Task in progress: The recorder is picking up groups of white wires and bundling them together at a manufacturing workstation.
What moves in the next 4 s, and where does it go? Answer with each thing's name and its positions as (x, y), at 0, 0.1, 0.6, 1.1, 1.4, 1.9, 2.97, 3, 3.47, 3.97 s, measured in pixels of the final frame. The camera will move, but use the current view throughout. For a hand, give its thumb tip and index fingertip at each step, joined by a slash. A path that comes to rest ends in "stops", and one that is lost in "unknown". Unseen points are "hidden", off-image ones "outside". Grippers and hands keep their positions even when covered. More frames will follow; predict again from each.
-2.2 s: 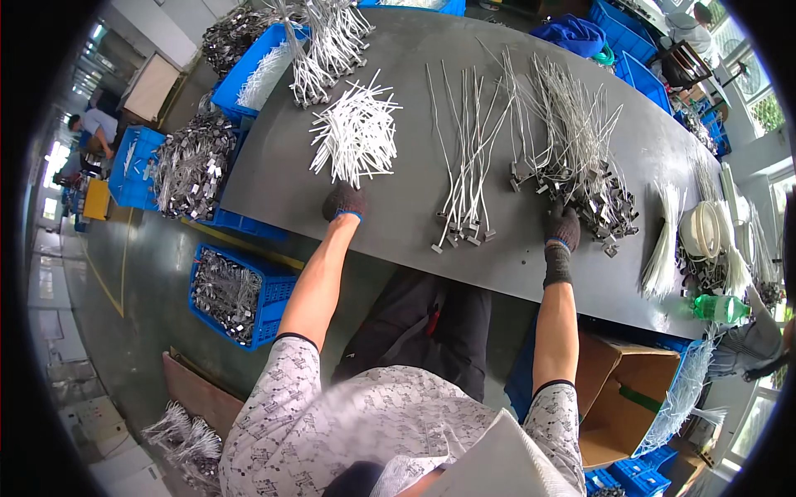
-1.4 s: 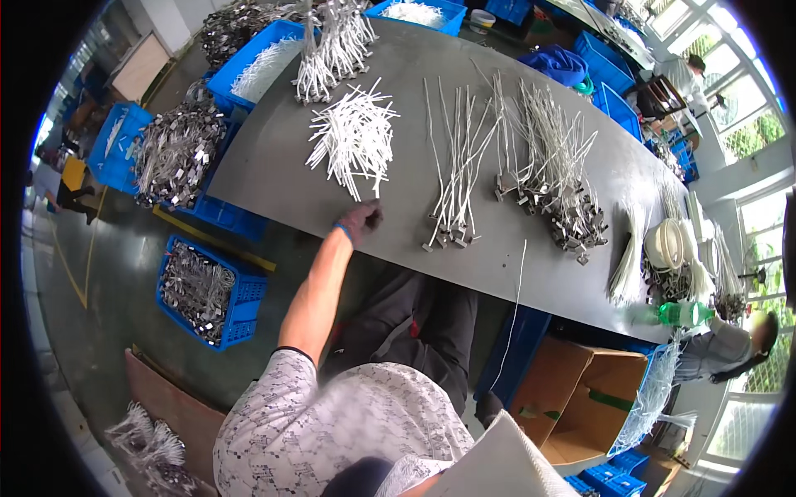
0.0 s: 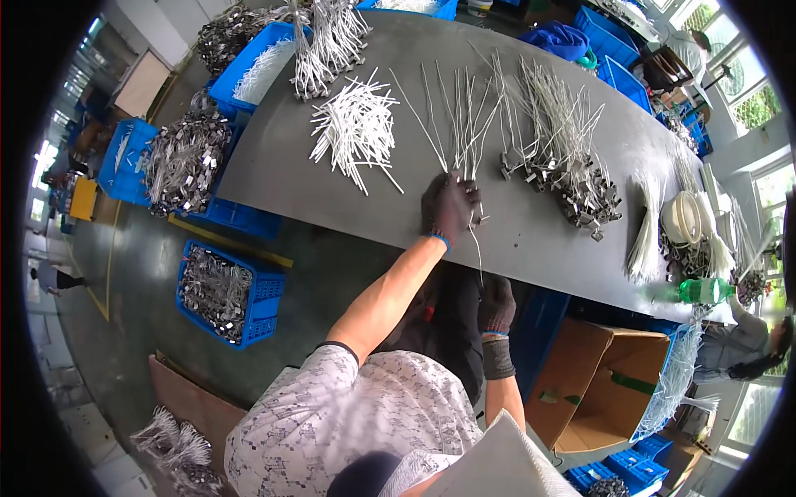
wire with metal end clip: (468, 219) (455, 183) (483, 154) hidden hidden hidden hidden hidden hidden hidden
short white sleeve tube: (445, 170) (463, 202) (493, 215) hidden hidden hidden hidden hidden hidden hidden
wire with metal end clip: hidden hidden hidden hidden hidden hidden (525, 299) (521, 292) (496, 267) (490, 210)
short white sleeve tube: hidden hidden hidden hidden hidden (385, 178) (444, 169) (450, 173) (461, 148) (494, 200)
left hand: (459, 178)/(464, 182) (454, 178)/(461, 178) (500, 243)/(498, 245) (434, 185)/(428, 186) (386, 176)/(376, 182) (391, 186)/(388, 192) (461, 193)/(462, 194) (458, 195)/(459, 196) (475, 169)/(478, 175) (501, 226)/(498, 232)
right hand: (489, 282)/(492, 277) (485, 284)/(488, 279) (517, 239)/(504, 233) (566, 209)/(580, 206) (563, 204)/(564, 207) (563, 211)/(563, 211) (499, 389)/(499, 386) (495, 379)/(494, 377) (507, 360)/(506, 357) (500, 305)/(495, 301)

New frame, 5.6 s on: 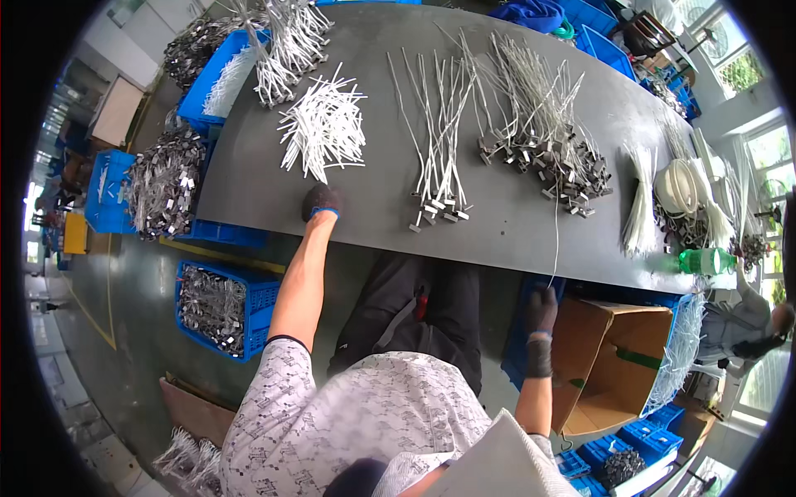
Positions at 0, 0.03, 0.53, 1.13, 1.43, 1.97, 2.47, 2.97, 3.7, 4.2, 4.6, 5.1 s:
wire with metal end clip: (556, 230) (556, 236) (518, 255) (481, 258) (499, 148) hidden hidden hidden hidden hidden hidden hidden
short white sleeve tube: (322, 176) (327, 180) (384, 177) (438, 147) (498, 223) hidden hidden hidden hidden hidden hidden hidden
wire with metal end clip: hidden hidden hidden hidden hidden hidden (564, 202) (520, 250) (489, 229) (474, 143) hidden hidden
short white sleeve tube: hidden hidden hidden hidden hidden hidden (336, 173) (468, 201) (482, 181) (481, 201) hidden hidden
left hand: (341, 188)/(334, 190) (338, 191)/(332, 192) (394, 189)/(394, 190) (455, 171)/(458, 177) (498, 253)/(494, 254) (395, 182)/(385, 186) (338, 189)/(332, 191) (463, 191)/(464, 192) (492, 200)/(491, 212) (490, 228)/(491, 230) (369, 151)/(355, 161) (371, 173)/(367, 177)
right hand: (539, 291)/(539, 287) (535, 305)/(537, 301) (495, 360)/(495, 354) (497, 344)/(499, 341) (514, 257)/(509, 248) (546, 197)/(548, 198) (541, 257)/(538, 262) (494, 350)/(493, 348) (498, 326)/(497, 323) (497, 229)/(502, 217) (557, 211)/(564, 209) (552, 202)/(563, 202)

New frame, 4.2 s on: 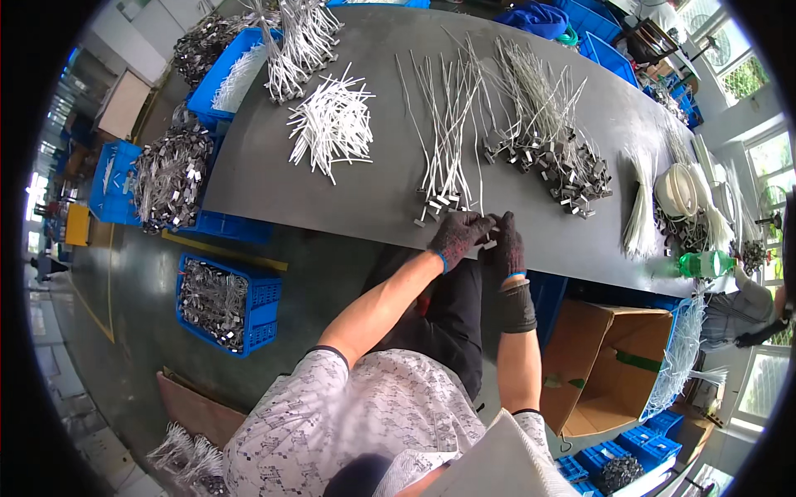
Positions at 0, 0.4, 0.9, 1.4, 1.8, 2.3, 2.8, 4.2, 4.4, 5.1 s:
wire with metal end clip: hidden hidden hidden (563, 170) (534, 294) (492, 258) (484, 201) hidden hidden hidden
short white sleeve tube: hidden hidden hidden (377, 177) (422, 163) (440, 139) (481, 183) hidden hidden hidden
wire with metal end clip: hidden hidden hidden hidden hidden hidden hidden (565, 200) (543, 245) (525, 274)
left hand: (491, 223)/(491, 227) (374, 151)/(360, 160) (375, 173)/(371, 177) (377, 199)/(374, 195) (427, 185)/(429, 186) (467, 158)/(472, 163) (492, 200)/(490, 210) (369, 168)/(361, 169) (366, 170)/(358, 172) (378, 175)/(380, 179)
right hand: (497, 226)/(502, 214) (556, 211)/(562, 210) (551, 202)/(561, 203) (549, 210)/(553, 212) (504, 371)/(506, 372) (506, 348)/(508, 345) (495, 316)/(496, 315) (541, 261)/(539, 251) (510, 344)/(511, 340) (494, 364)/(492, 359)

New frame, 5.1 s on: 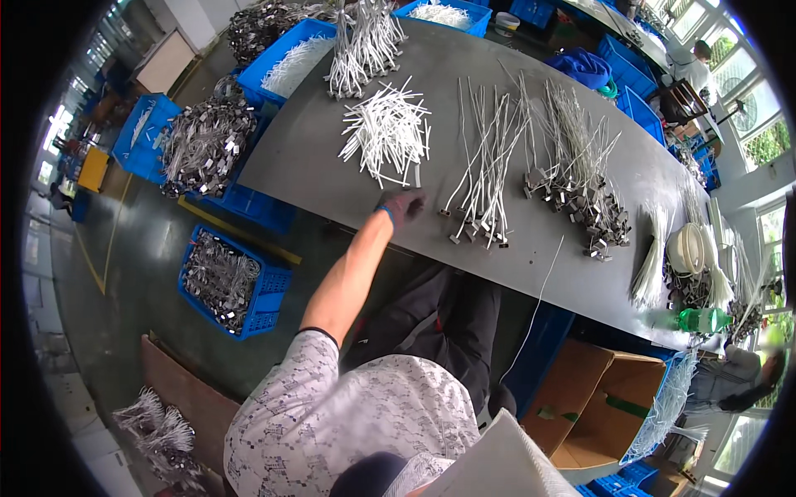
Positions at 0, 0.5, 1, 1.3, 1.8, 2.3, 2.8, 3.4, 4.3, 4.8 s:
wire with metal end clip: (537, 308) (501, 281) (502, 290) (504, 286) (488, 212) (501, 196) (524, 185) hidden hidden hidden
short white sleeve tube: (417, 178) (467, 155) (487, 168) (511, 229) (494, 230) (514, 246) (525, 226) hidden hidden hidden
wire with metal end clip: hidden hidden hidden hidden hidden hidden hidden hidden (536, 337) (511, 280)
short white sleeve tube: hidden hidden hidden hidden hidden hidden hidden hidden (428, 177) (466, 158)
left hand: (420, 191)/(421, 194) (485, 173)/(486, 178) (499, 194)/(499, 198) (524, 234)/(522, 239) (507, 205)/(509, 209) (527, 257)/(526, 267) (528, 237)/(522, 248) (403, 183)/(390, 183) (429, 192)/(428, 195) (492, 176)/(494, 178)
right hand: (495, 390)/(494, 386) (505, 369)/(503, 364) (501, 377)/(499, 370) (499, 373)/(499, 370) (519, 301)/(507, 310) (534, 279)/(511, 274) (543, 263)/(530, 261) (586, 254)/(598, 253) (498, 401)/(499, 396) (505, 366)/(507, 364)

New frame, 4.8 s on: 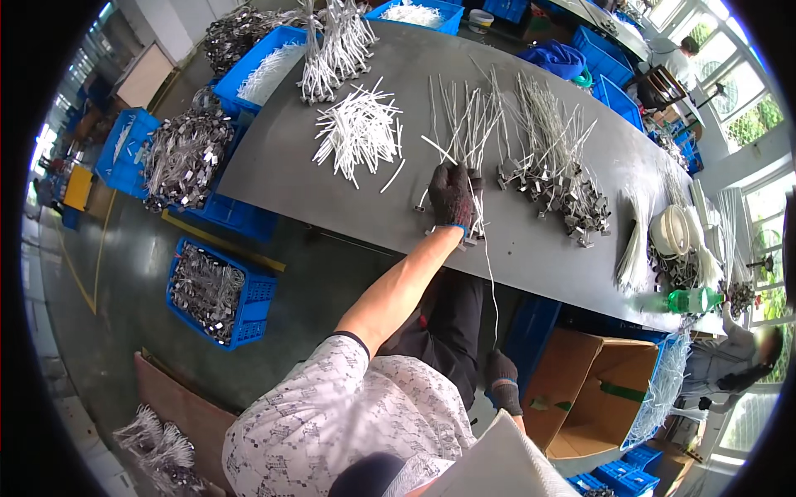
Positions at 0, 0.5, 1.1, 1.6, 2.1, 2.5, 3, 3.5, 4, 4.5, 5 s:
wire with metal end clip: (490, 271) (494, 224) (485, 169) hidden hidden hidden hidden hidden hidden hidden hidden
short white sleeve tube: (439, 150) (490, 192) (484, 213) hidden hidden hidden hidden hidden hidden hidden hidden
wire with metal end clip: hidden hidden hidden hidden (533, 312) (491, 264) (492, 277) (524, 165) hidden hidden hidden
short white sleeve tube: (393, 175) (393, 175) (393, 175) (393, 175) (414, 184) (461, 152) (459, 146) (515, 231) hidden hidden hidden
wire with metal end clip: hidden hidden hidden hidden hidden hidden hidden hidden hidden (582, 222) (527, 328)
left hand: (465, 168)/(467, 170) (502, 210)/(500, 218) (493, 228)/(494, 235) (388, 183)/(379, 181) (423, 191)/(422, 192) (484, 174)/(485, 180) (472, 169)/(475, 174) (510, 261)/(507, 263) (449, 181)/(444, 183) (398, 158)/(391, 159) (405, 179)/(405, 185)
right hand: (490, 356)/(492, 355) (490, 331)/(488, 324) (512, 236)/(509, 232) (536, 221)/(545, 224) (485, 392)/(485, 390) (494, 352)/(494, 350) (492, 364)/(494, 364) (512, 262)/(525, 250) (576, 242)/(597, 235) (566, 271)/(561, 271) (482, 407)/(483, 404)

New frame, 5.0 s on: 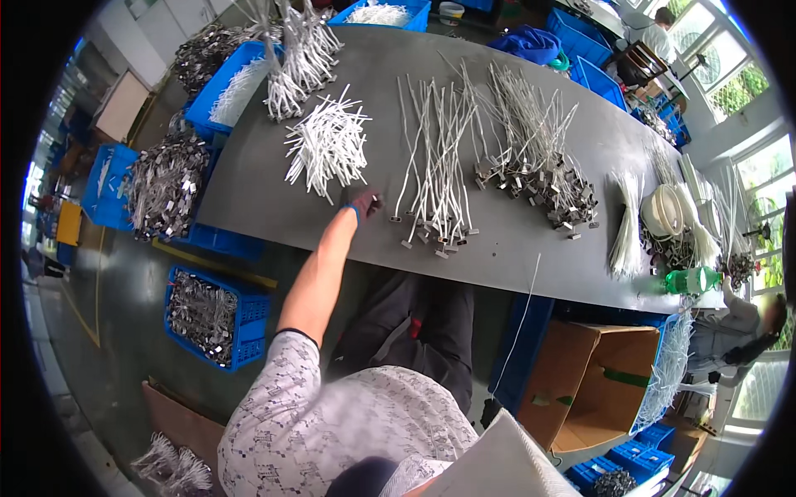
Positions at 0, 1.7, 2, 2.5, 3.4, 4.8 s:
wire with metal end clip: (520, 326) (487, 174) (490, 179) (434, 160) hidden hidden
short white sleeve tube: (376, 199) (486, 233) (486, 239) hidden hidden hidden
wire with metal end clip: hidden hidden hidden hidden (553, 264) (472, 222)
short white sleeve tube: hidden hidden hidden hidden (345, 201) (459, 189)
left hand: (379, 188)/(379, 194) (493, 261)/(494, 260) (493, 263)/(496, 251) (430, 211)/(426, 216) (348, 194)/(347, 197) (471, 209)/(472, 214)
right hand: (483, 407)/(485, 404) (507, 268)/(484, 266) (506, 256)/(484, 258) (544, 232)/(563, 222) (522, 337)/(524, 338) (477, 331)/(474, 327)

